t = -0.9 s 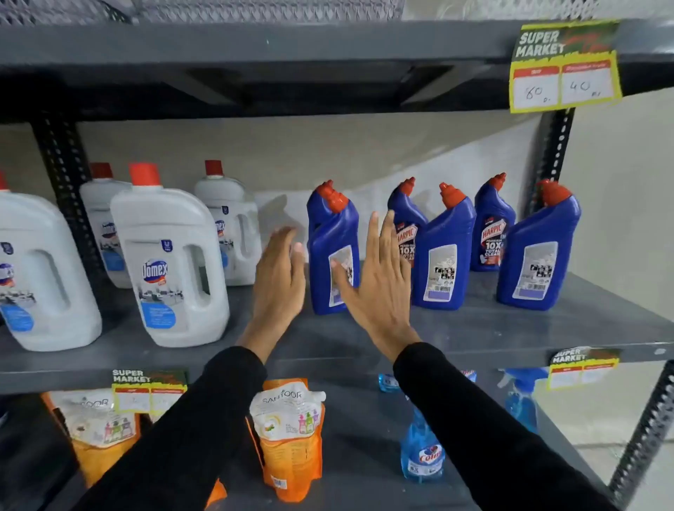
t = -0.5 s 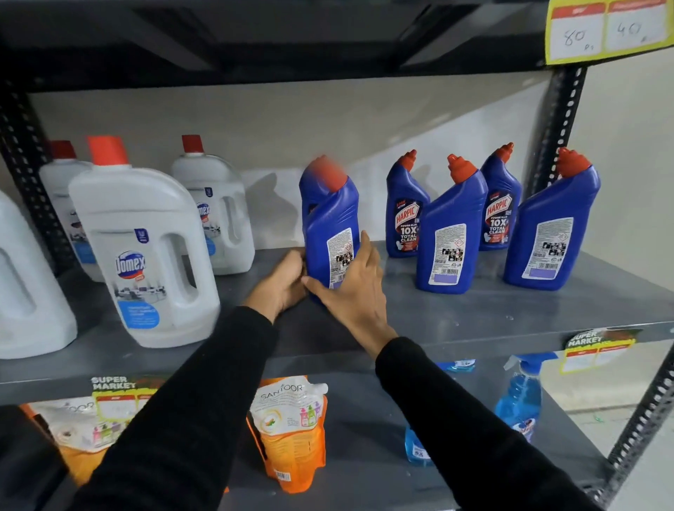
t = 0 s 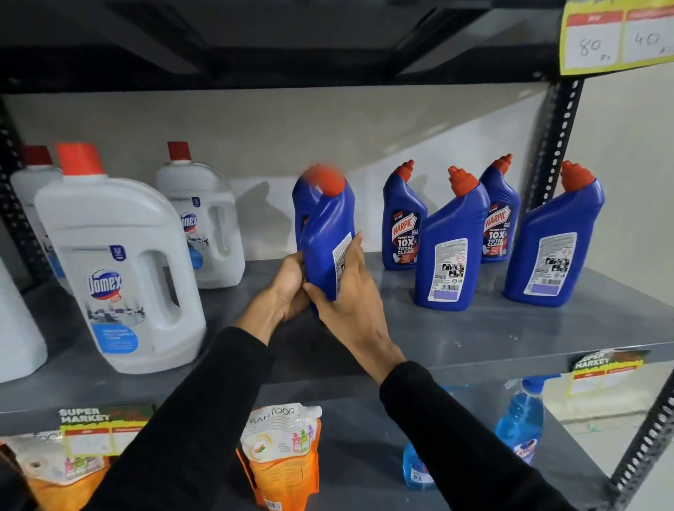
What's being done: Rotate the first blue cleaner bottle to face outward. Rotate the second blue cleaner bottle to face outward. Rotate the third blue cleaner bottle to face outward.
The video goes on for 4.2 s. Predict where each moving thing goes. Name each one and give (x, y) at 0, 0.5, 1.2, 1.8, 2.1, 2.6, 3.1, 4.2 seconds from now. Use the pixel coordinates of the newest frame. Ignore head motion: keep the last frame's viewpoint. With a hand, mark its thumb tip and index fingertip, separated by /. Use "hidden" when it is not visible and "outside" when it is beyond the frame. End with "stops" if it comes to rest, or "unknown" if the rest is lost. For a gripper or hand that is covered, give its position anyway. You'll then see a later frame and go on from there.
blue Harpic cleaner bottle: (327, 242) (318, 216) (319, 252) stops
blue Harpic cleaner bottle: (452, 247) (452, 247) (452, 247) (452, 247) (447, 247) (471, 207) (432, 228) (429, 245)
left hand: (316, 248)/(338, 251) (301, 219)/(322, 223) (330, 261)/(308, 253) (418, 253)/(398, 226) (437, 263)/(426, 254) (477, 226)/(464, 219) (432, 227)/(421, 226) (542, 236)/(522, 206)
right hand: (305, 283)/(353, 228) (325, 250)/(330, 212) (350, 275)/(338, 247) (473, 237)/(488, 206) (460, 270)/(465, 255) (476, 235)/(484, 219) (450, 269)/(465, 220) (585, 220)/(624, 186)

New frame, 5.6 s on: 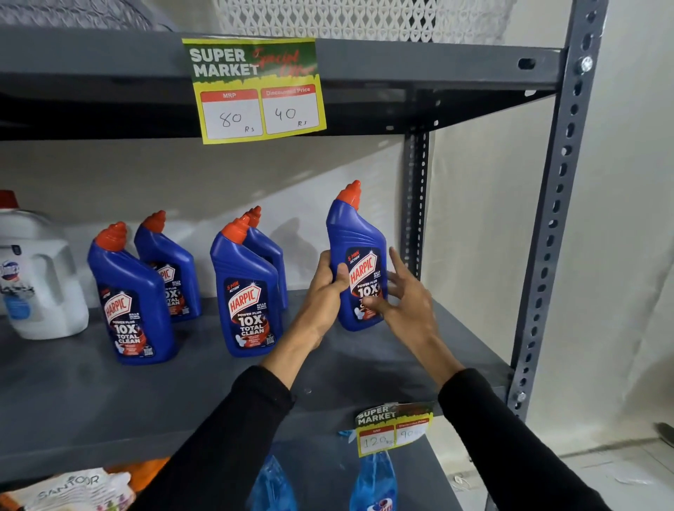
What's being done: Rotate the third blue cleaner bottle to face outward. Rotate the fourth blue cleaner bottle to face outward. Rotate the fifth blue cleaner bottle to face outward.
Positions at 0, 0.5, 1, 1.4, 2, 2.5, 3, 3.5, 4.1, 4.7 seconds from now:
blue Harpic cleaner bottle: (131, 300) (131, 300) (131, 300) (131, 300) (131, 300) (131, 300) (131, 300) (131, 300) (145, 303) (128, 312)
blue Harpic cleaner bottle: (357, 261) (357, 279) (358, 277) (366, 290) stops
left hand: (347, 266)/(352, 253) (341, 280)/(344, 267) (349, 312)/(340, 304) (352, 330)/(345, 318) (244, 311)/(239, 311) (229, 331)/(230, 324) (226, 345)/(226, 331) (92, 332)/(72, 311) (102, 348)/(116, 344) (86, 353)/(93, 344)
right hand: (361, 300)/(384, 251) (370, 304)/(376, 281) (373, 318)/(375, 302) (385, 335)/(387, 315) (316, 312)/(307, 292) (267, 341)/(273, 321) (267, 356)/(276, 334) (132, 342)/(147, 298) (149, 346)/(166, 327) (128, 358)/(155, 333)

